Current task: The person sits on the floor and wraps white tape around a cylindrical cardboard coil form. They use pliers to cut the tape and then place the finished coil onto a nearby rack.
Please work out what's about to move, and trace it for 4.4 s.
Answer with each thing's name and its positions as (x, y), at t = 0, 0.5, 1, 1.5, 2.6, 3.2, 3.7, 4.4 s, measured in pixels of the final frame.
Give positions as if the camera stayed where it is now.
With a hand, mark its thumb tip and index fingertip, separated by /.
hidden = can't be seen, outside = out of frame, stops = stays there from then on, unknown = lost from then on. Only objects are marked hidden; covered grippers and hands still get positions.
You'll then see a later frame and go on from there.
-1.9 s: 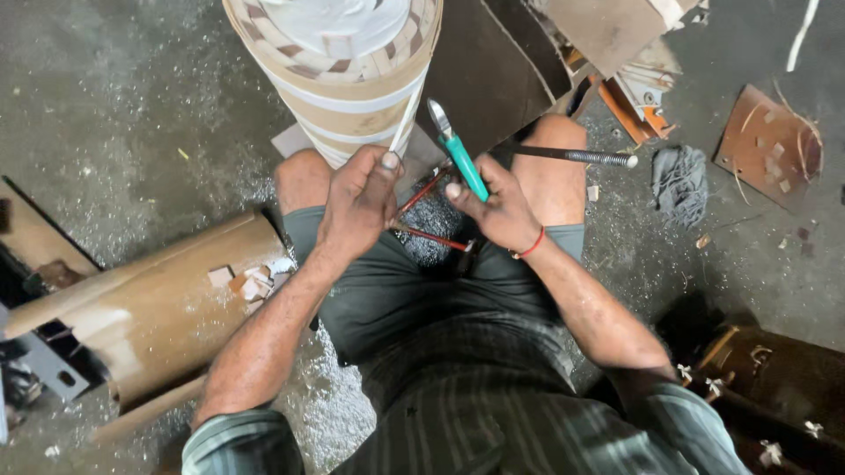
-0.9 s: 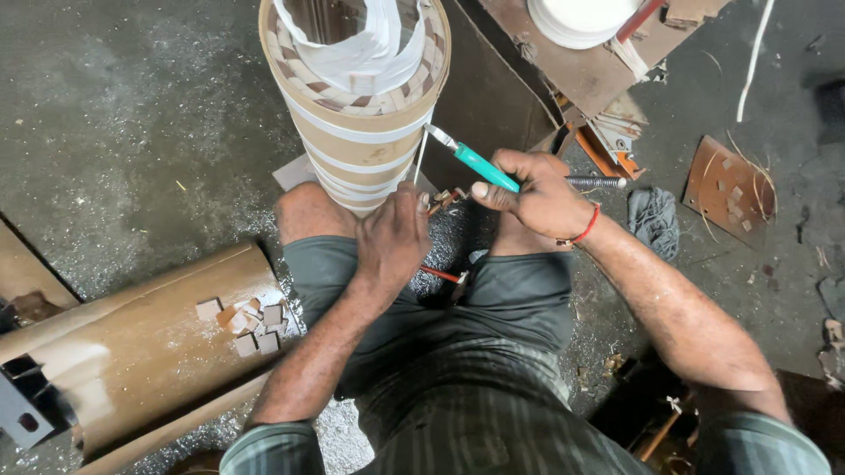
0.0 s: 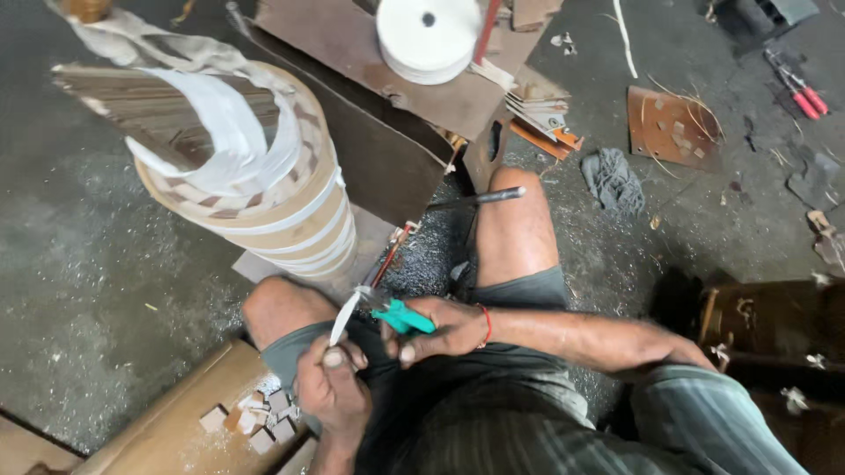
teal-handled cutting pliers: (396, 314) (457, 298) (672, 289) (745, 125) outside hidden hidden hidden
short strip of white tape: (345, 317) (434, 351) (722, 463) (753, 230) hidden hidden hidden hidden
left hand: (347, 350)/(346, 336) (469, 348)/(463, 317) outside outside (813, 378)/(778, 400) outside unknown
right hand: (404, 358)/(391, 345) (471, 356)/(447, 329) (773, 334)/(623, 305) (812, 132)/(739, 120) outside (453, 238)/(438, 231) outside outside

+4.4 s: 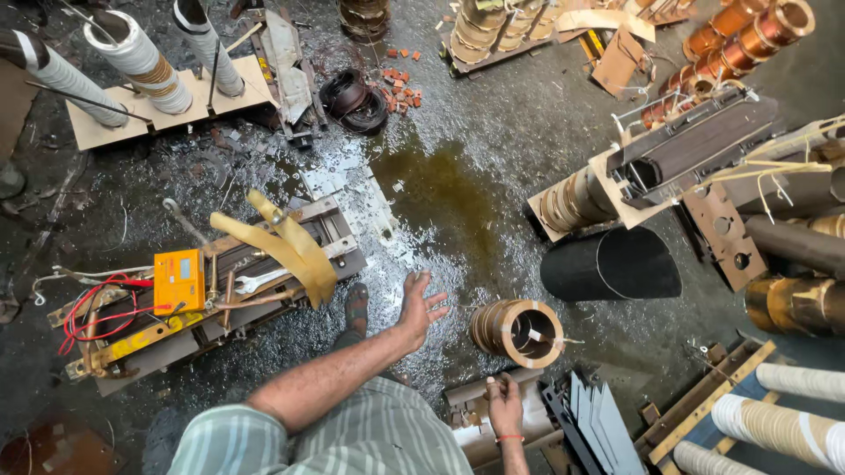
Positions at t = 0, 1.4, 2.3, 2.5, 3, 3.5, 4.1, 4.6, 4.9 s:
left hand: (426, 276)/(414, 275) (344, 341)/(351, 335) (202, 439)/(214, 419) (203, 473)/(209, 458) outside outside outside outside outside
right hand: (487, 370)/(500, 362) (435, 330)/(437, 320) (280, 361)/(283, 350) (250, 374)/(246, 371) (284, 457)/(282, 452) outside outside outside outside

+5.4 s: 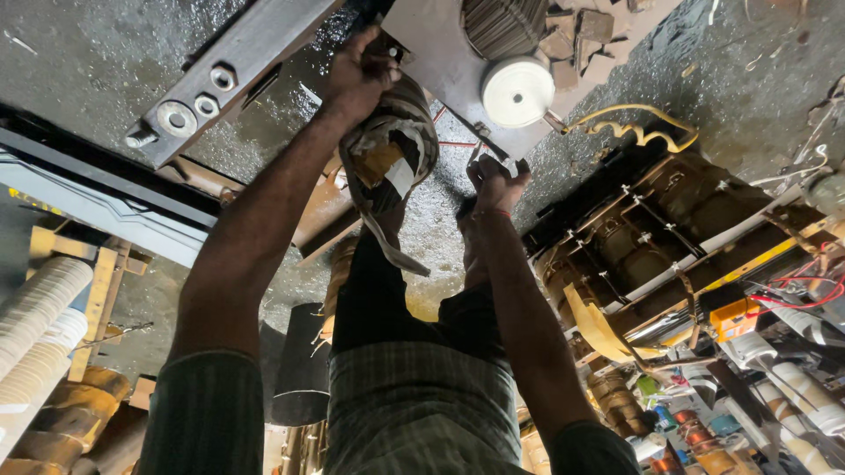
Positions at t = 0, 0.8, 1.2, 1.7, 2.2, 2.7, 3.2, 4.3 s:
brown paper-wrapped coil ring: (354, 327) (354, 327) (354, 327) (354, 327) (354, 327) (354, 327) (354, 327) (350, 305)
left hand: (411, 62)/outside (293, 144)/(289, 112) (402, 173)/(386, 136) (502, 187)/(473, 159) (682, 254)/(680, 228) (738, 294)/(733, 290) (573, 424)/(555, 407) (574, 345)/(573, 332)
right hand: (485, 146)/(525, 143) (420, 139)/(425, 116) (492, 262)/(497, 247) (603, 319)/(616, 302) (689, 303)/(700, 293) (630, 403)/(627, 402) outside (384, 329)/(369, 316)

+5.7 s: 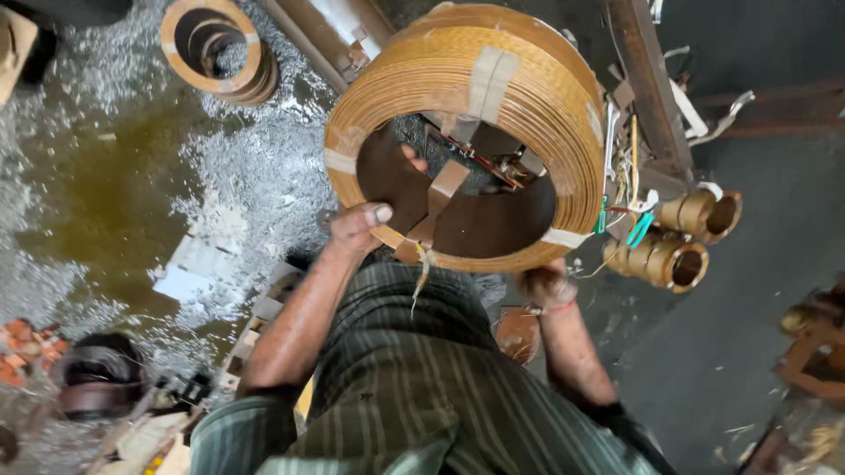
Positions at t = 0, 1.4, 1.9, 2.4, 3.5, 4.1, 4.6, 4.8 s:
brown paper-wrapped coil ring: (462, 152) (554, 85) (527, 93) (524, 91) (522, 75) (534, 79) (525, 91) (531, 84)
left hand: (383, 214)/(399, 148) (519, 67)/(510, 37) (487, 79)/(489, 53) (471, 78)/(481, 56) (436, 49)/(436, 48) (458, 63)/(461, 50) (476, 78)/(478, 61) (477, 75)/(479, 61)
right hand: (523, 230)/(545, 191) (523, 159)/(528, 155) (506, 149)/(509, 153) (496, 146)/(499, 150) (510, 137)/(501, 153) (523, 141)/(514, 128) (521, 150)/(527, 152) (529, 144)/(528, 142)

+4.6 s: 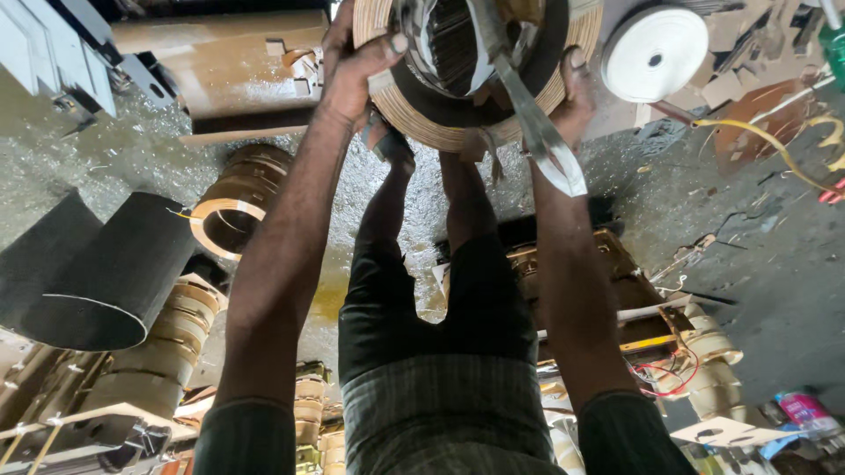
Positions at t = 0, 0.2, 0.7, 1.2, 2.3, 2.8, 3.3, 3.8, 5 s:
brown paper-wrapped coil ring: (475, 50) (475, 48) (492, 14) (418, 78) (357, 325) (221, 291) (199, 270) (228, 258) hidden
left hand: (397, 56)/outside (395, 53)/outside (364, 74)/(355, 32) (246, 167)/(230, 144) (399, 311)/(399, 316) (288, 274)/(294, 270) (251, 250)/(273, 255) (508, 203)/(502, 192) (599, 78)/(572, 71)
right hand: (557, 65)/(574, 35) (562, 66)/(563, 36) (532, 78)/(534, 42) (553, 190)/(613, 84) (434, 294)/(442, 236) (395, 276)/(399, 236) (473, 251)/(476, 230) (681, 117)/(664, 76) unknown

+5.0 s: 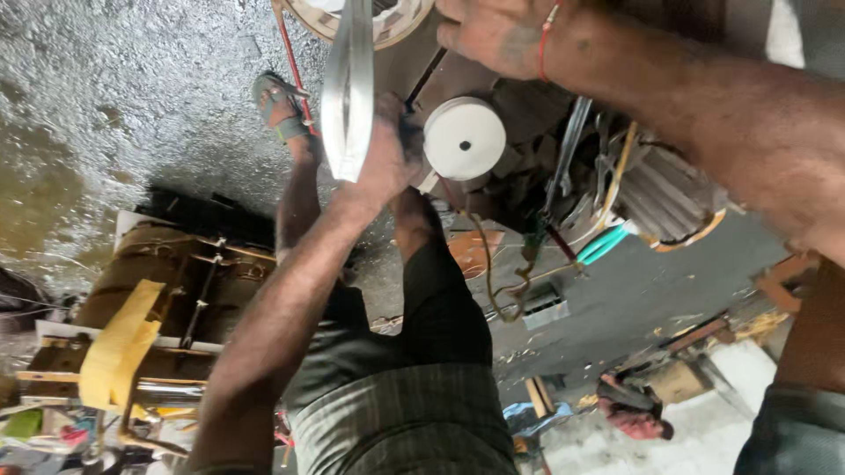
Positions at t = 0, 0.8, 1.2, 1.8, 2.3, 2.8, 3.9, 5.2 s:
roll of white tape: (463, 140) (463, 140) (463, 140) (463, 140) (463, 140) (463, 140) (463, 140) (527, 146)
left hand: (414, 143)/(399, 118) (442, 139)/(432, 117) (441, 154)/(441, 123) (455, 143)/(448, 85) (471, 163)/(476, 108) (491, 138)/(478, 57) (505, 132)/(490, 62) (422, 191)/(415, 163)

